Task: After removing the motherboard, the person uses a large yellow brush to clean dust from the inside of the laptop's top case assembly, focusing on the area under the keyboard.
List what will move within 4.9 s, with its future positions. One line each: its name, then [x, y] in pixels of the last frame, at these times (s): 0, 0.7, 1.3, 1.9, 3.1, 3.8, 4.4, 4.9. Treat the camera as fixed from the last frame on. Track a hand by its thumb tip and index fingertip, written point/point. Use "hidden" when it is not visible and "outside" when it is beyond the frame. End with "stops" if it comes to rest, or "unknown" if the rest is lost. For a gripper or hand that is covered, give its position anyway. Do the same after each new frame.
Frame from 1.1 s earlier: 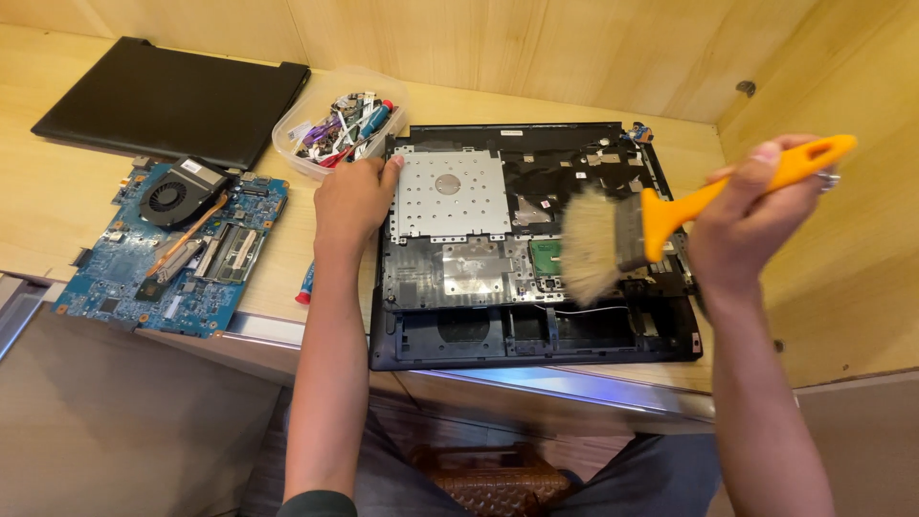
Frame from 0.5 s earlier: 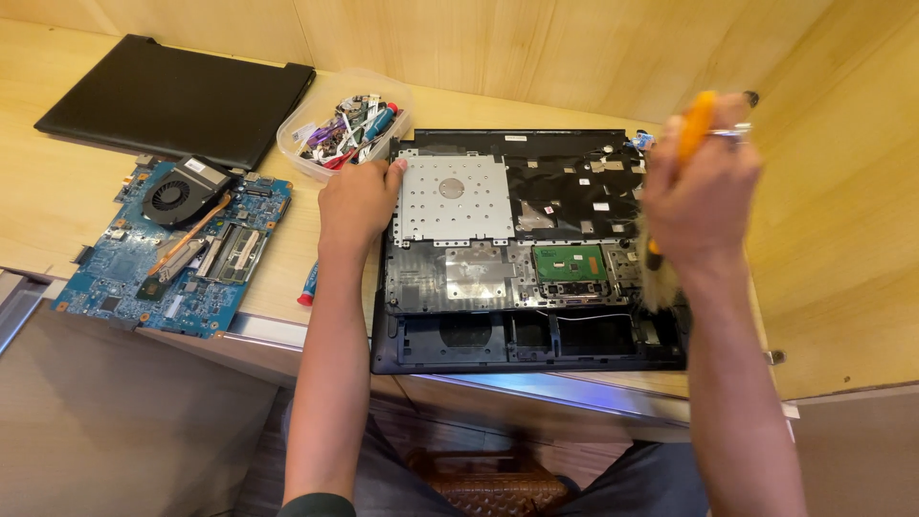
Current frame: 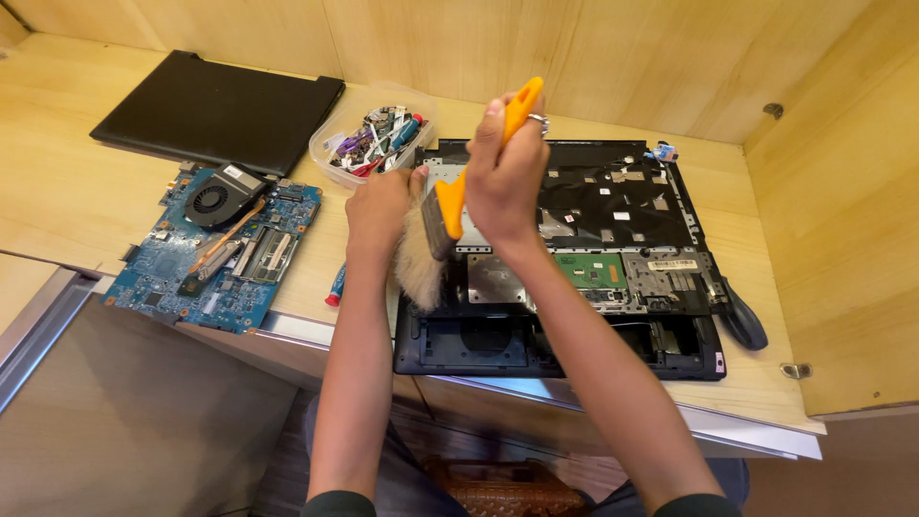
large yellow-handled brush: [459, 197] [724, 187] [462, 159] [752, 168] [769, 169] [466, 139] [709, 125] [495, 139]
left hand: [423, 167]/[413, 194] [419, 172]/[409, 198] [399, 203]/[406, 204] [422, 172]/[407, 203] [429, 177]/[409, 201] [428, 183]/[411, 202] stops
right hand: [500, 108]/[498, 110] [758, 80]/[762, 79] [492, 66]/[494, 65] [809, 66]/[823, 64] [858, 87]/[869, 91] [499, 64]/[502, 69] [790, 41]/[812, 29] [558, 75]/[567, 76]

